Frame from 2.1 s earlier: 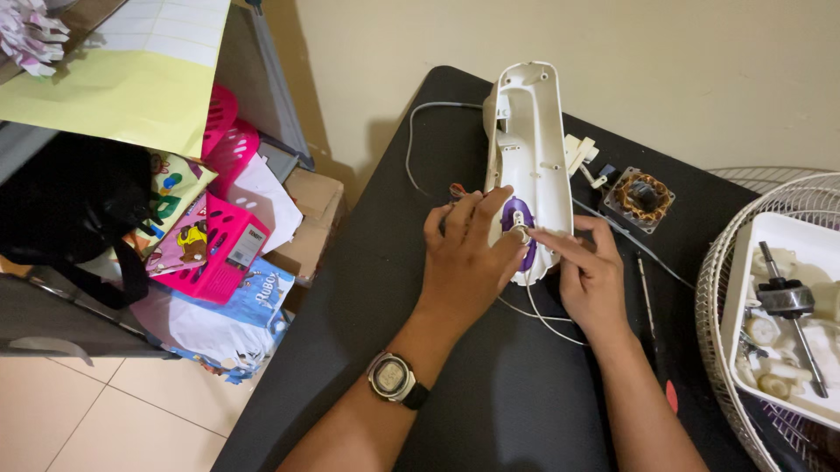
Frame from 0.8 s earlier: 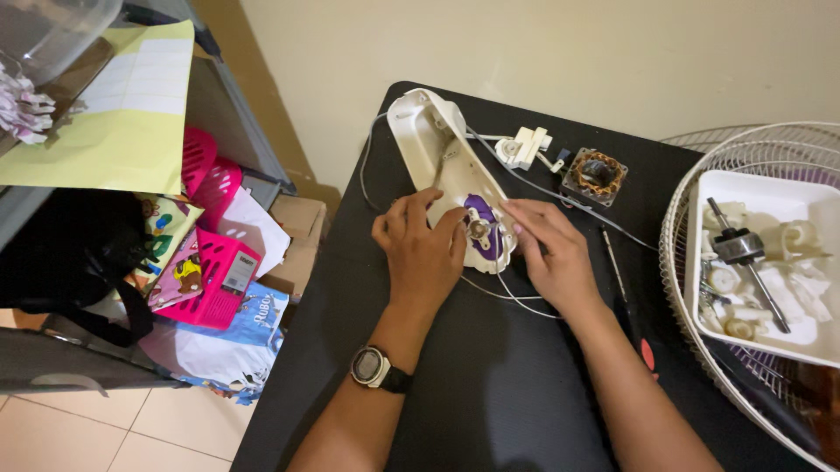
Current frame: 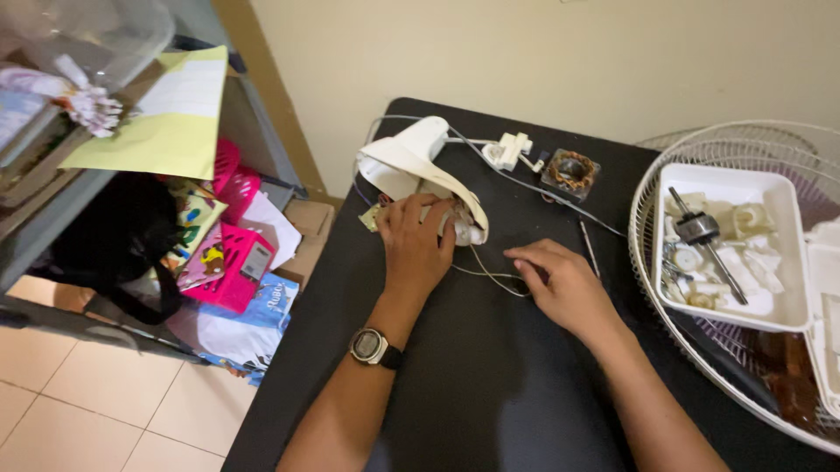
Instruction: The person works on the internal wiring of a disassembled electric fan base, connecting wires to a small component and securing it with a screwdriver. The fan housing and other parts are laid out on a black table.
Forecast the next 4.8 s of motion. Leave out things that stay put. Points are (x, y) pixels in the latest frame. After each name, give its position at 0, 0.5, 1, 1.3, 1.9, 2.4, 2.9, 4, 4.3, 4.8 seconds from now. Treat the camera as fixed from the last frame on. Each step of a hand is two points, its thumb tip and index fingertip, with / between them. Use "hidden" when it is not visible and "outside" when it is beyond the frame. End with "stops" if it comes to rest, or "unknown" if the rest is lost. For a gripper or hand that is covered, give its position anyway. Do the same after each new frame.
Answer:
white plastic fan housing: (423, 177) (409, 179) (403, 178) (410, 177) (425, 177) (439, 177) (445, 173) (456, 171) (457, 166) (450, 166)
small yellowish switch board with wires: (371, 218) (365, 212) (370, 219) (367, 215) (374, 214) (380, 210) (379, 210) (385, 181) stops
left hand: (452, 223)/(449, 204) (366, 217)/(360, 196) (391, 243)/(386, 238) (388, 241)/(381, 231) (398, 244)/(393, 232) (405, 246)/(399, 239) (410, 255)/(409, 238) (449, 232)/(447, 227) (462, 215)/(459, 211) (458, 220)/(458, 213)
right hand: (518, 264)/(507, 252) (467, 203)/(465, 174) (452, 201)/(445, 175) (464, 203)/(460, 174) (477, 207)/(479, 188) (484, 211)/(488, 207) (488, 211)/(491, 206) (497, 214)/(498, 213) (497, 212)/(497, 210) (488, 220)/(483, 209)

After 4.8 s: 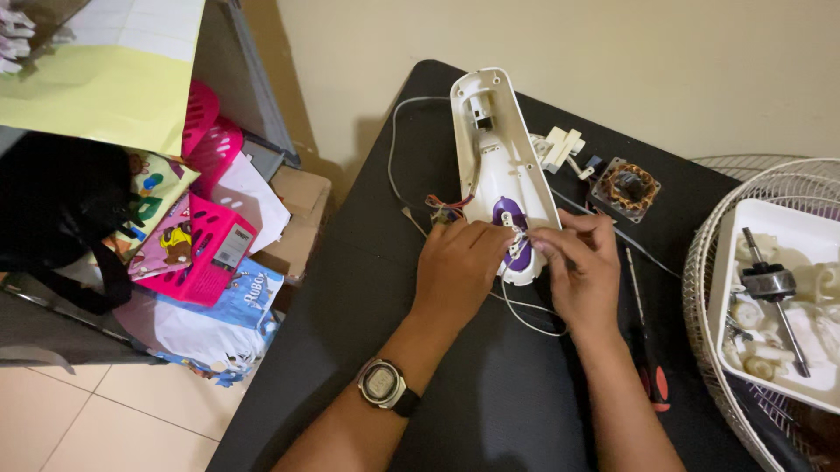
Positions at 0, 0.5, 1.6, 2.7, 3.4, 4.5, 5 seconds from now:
white plastic fan housing: (501, 170) (492, 169) (539, 165) (530, 159) stops
left hand: (508, 243)/(508, 234) (507, 238)/(504, 231) (492, 235)/(483, 214) (495, 236)/(487, 213) (502, 242)/(483, 217) (500, 267)/(505, 258) (497, 268)/(503, 258)
right hand: (537, 242)/(535, 230) (526, 241)/(529, 223) (542, 235)/(549, 228) (516, 247)/(525, 228) (519, 241)/(524, 224) (521, 238)/(528, 227) (526, 237)/(530, 223)

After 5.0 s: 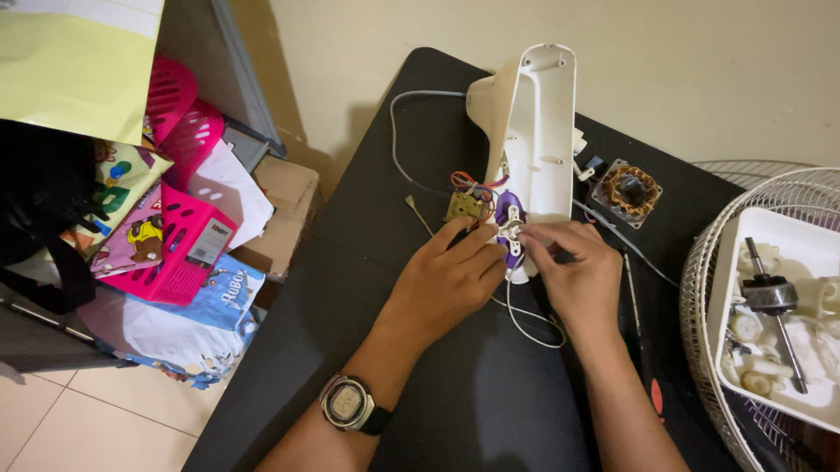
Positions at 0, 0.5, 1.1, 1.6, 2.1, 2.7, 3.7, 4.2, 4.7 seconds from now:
left hand: (492, 272)/(499, 261) (493, 268)/(497, 260) (496, 268)/(505, 253) (496, 269)/(506, 253) (498, 264)/(511, 239) (497, 265)/(511, 230) stops

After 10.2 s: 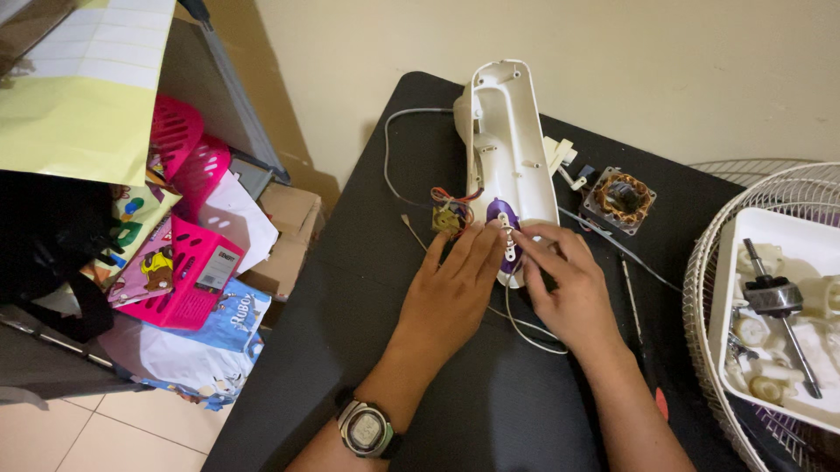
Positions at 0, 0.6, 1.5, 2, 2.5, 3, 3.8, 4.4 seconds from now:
left hand: (484, 275)/(499, 231) (486, 275)/(500, 229) (484, 273)/(497, 225) (486, 273)/(501, 230) (487, 272)/(500, 226) (486, 272)/(501, 229) (486, 274)/(504, 233) (436, 235)/(409, 201)

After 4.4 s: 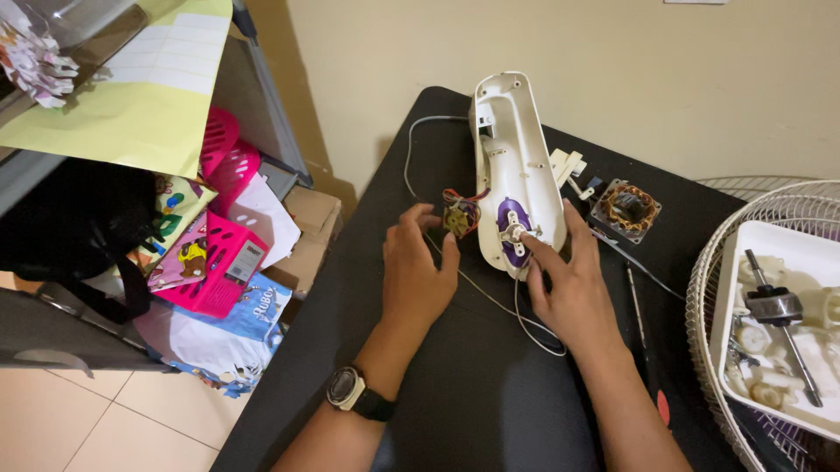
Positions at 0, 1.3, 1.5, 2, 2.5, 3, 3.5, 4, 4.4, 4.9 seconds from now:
small yellowish switch board with wires: (457, 220) (518, 241) (517, 237) (514, 241) (516, 232) (518, 232) (518, 233) stops
left hand: (451, 239)/(427, 206) (514, 256)/(513, 214) (511, 247)/(513, 213) (503, 264)/(521, 224) (510, 254)/(509, 207) (506, 241)/(512, 207) (506, 252)/(507, 214) (506, 250)/(507, 224) (509, 248)/(513, 233) (514, 245)/(513, 234)

